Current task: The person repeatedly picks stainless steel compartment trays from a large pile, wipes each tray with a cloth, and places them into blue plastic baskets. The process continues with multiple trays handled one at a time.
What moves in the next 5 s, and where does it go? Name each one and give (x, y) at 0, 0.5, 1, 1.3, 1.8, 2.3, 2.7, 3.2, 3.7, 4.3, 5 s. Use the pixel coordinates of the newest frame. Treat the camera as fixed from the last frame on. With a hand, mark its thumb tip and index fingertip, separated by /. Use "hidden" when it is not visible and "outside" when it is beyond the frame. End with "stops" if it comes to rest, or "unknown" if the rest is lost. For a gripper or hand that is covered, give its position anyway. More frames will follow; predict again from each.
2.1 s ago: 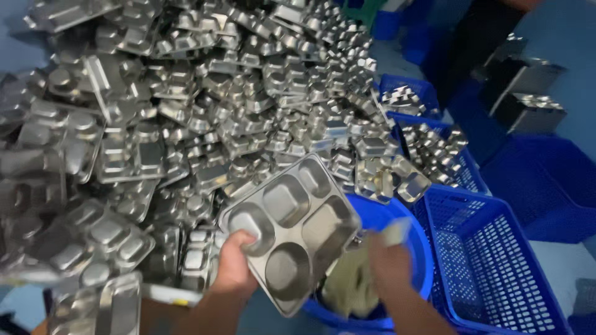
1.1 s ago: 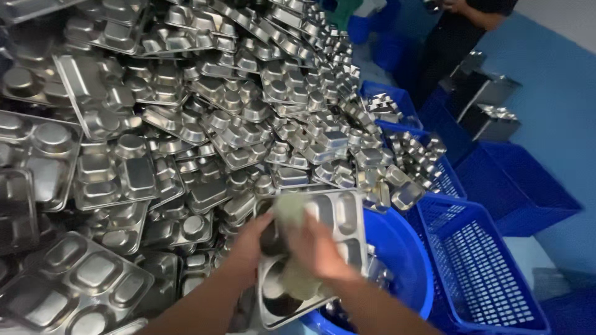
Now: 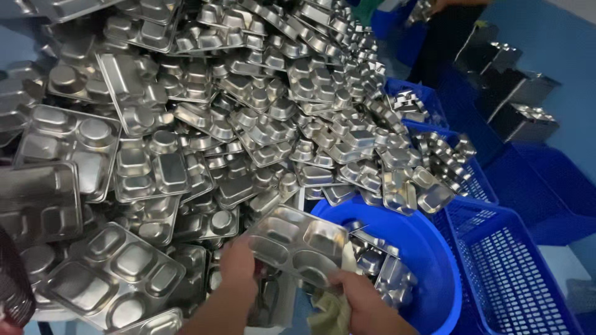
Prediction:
pale green cloth: (332, 305) outside outside outside outside (320, 308) (263, 297) (242, 278) (243, 254) (253, 219) (268, 232)
steel compartment tray: (296, 244) (315, 279) outside outside outside hidden hidden hidden hidden hidden hidden
left hand: (250, 236)/(255, 235) (261, 267)/(268, 277) outside outside/(428, 314) (420, 323)/outside (320, 288)/(325, 284) (260, 275)/(261, 274) (234, 261)/(204, 243) (240, 233)/(241, 235) (197, 277)/(207, 262) (221, 232)/(224, 237)
right hand: (329, 279)/(321, 281) (342, 315)/(334, 316) outside outside outside (344, 298)/(337, 301) (282, 281)/(271, 291) (250, 280)/(245, 280) (268, 229)/(270, 239) (262, 210)/(255, 214) (276, 226)/(271, 232)

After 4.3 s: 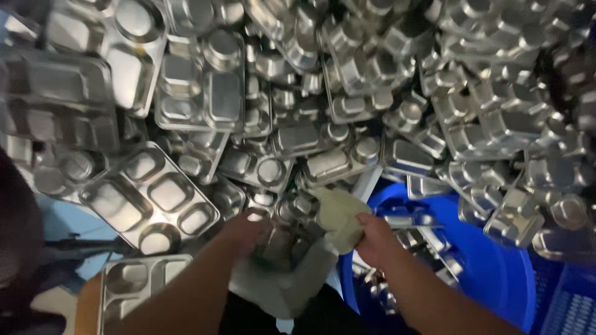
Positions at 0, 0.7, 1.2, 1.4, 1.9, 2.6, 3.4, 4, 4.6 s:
pale green cloth: (339, 218) (345, 216) (342, 218) (347, 197) (341, 235) (392, 249) outside outside outside
steel compartment tray: (253, 167) (253, 167) (267, 160) (270, 155) (326, 148) (321, 257) outside outside outside
left hand: (252, 240)/(268, 227) (294, 177)/(295, 183) (287, 182)/(284, 177) (288, 176)/(289, 173) (339, 206)/(345, 197) (304, 274)/(323, 256) outside outside outside
right hand: (357, 215)/(345, 209) (358, 217)/(349, 215) (359, 217)/(350, 217) (353, 198)/(348, 193) (344, 178)/(322, 193) (427, 220)/(405, 218) outside outside outside

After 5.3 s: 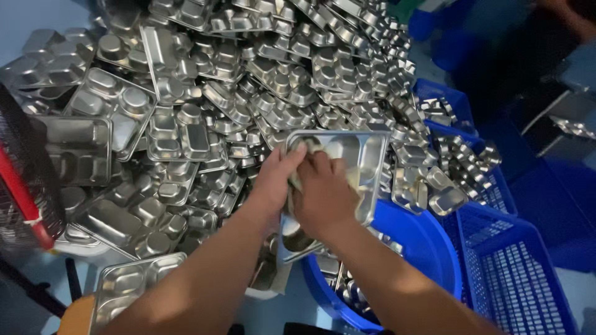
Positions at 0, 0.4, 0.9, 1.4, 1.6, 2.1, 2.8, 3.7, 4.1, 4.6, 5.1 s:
pale green cloth: (321, 177) (393, 122) (342, 176) (306, 216) (386, 211) (340, 326) outside outside outside outside (345, 326)
steel compartment tray: (333, 191) (332, 172) (330, 170) (342, 172) (349, 154) (362, 254) (333, 252) (372, 295) outside outside outside
left hand: (301, 146)/(307, 145) (265, 130)/(305, 137) (270, 123)/(306, 128) (291, 127)/(311, 131) (282, 124)/(309, 124) (335, 223)/(329, 225) (311, 253)/(312, 256) (346, 268)/(349, 270) outside outside (271, 307)/(277, 305)
right hand: (298, 195)/(299, 160) (367, 135)/(392, 114) (334, 171)/(337, 178) (311, 181)/(299, 192) (416, 195)/(405, 190) (365, 305)/(364, 304) (372, 306)/(372, 302) outside outside outside (348, 308)/(337, 309)

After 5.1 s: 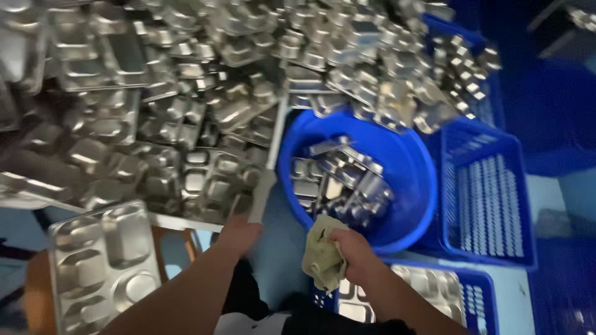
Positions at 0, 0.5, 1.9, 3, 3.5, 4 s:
pale green cloth: (325, 251) (258, 194) (290, 169) outside (250, 51) (342, 63)
steel compartment tray: (231, 184) (217, 171) (248, 173) (204, 28) (230, 9) (301, 67)
left hand: (253, 233)/(258, 229) (207, 199)/(207, 194) (241, 174)/(237, 176) outside outside outside
right hand: (328, 236)/(318, 235) (260, 178)/(253, 179) (300, 176)/(298, 163) (157, 16)/outside (248, 89)/(262, 21) (327, 94)/(346, 40)

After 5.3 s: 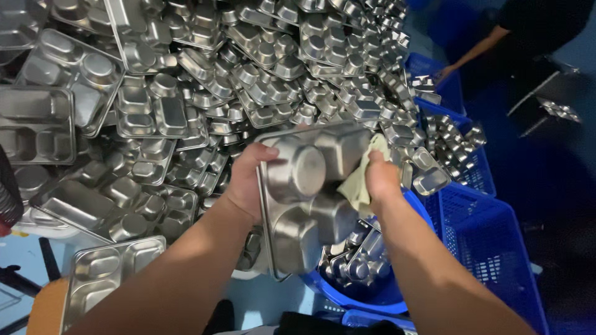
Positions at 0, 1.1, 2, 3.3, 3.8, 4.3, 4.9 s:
pale green cloth: (365, 177) (336, 177) (346, 197) (373, 203) (384, 213) (374, 187) (404, 272)
steel compartment tray: (315, 195) (306, 197) (313, 190) (315, 192) (336, 225) (364, 246) (402, 285)
left hand: (271, 147)/(306, 139) (300, 167)/(320, 165) (269, 136)/(299, 141) (281, 185)/(240, 159) (282, 217)/(287, 200) (301, 216)/(322, 196) (385, 241)/(392, 236)
right hand: (373, 150)/(369, 164) (349, 166)/(326, 160) (355, 188)/(345, 200) (355, 204)/(352, 201) (352, 188)/(365, 191) (368, 179)/(386, 172) (375, 280)/(380, 271)

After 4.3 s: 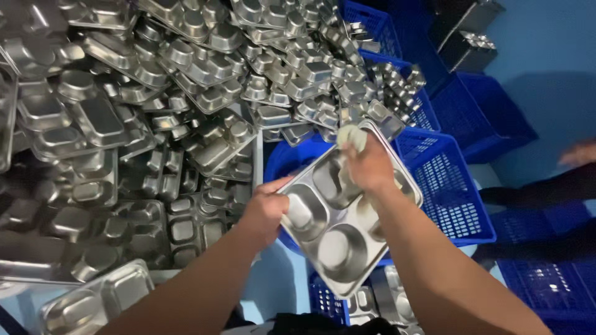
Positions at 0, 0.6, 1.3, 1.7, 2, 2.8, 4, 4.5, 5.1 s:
pale green cloth: (352, 154) (401, 229) outside outside outside (256, 256) (287, 197) (271, 186) (222, 175)
steel compartment tray: (346, 209) (387, 234) (384, 308) (417, 284) (417, 284) (417, 284) hidden hidden hidden
steel compartment tray: (222, 144) (222, 144) (222, 144) (222, 144) (222, 144) (222, 144) (215, 158) (230, 174) (191, 208)
left hand: (289, 204)/(304, 177) (373, 203)/(377, 196) (397, 266)/(395, 267) (410, 273)/(393, 253) (393, 273)/(373, 256) (272, 252)/(276, 242) (205, 179)/(215, 181) (196, 191)/(206, 186) (206, 153)/(207, 146)
right hand: (345, 147)/(359, 135) (377, 245)/(379, 234) outside outside (437, 331)/outside (263, 230)/(249, 241) (291, 183)/(283, 192) (268, 165)/(263, 174) (237, 176)/(223, 172)

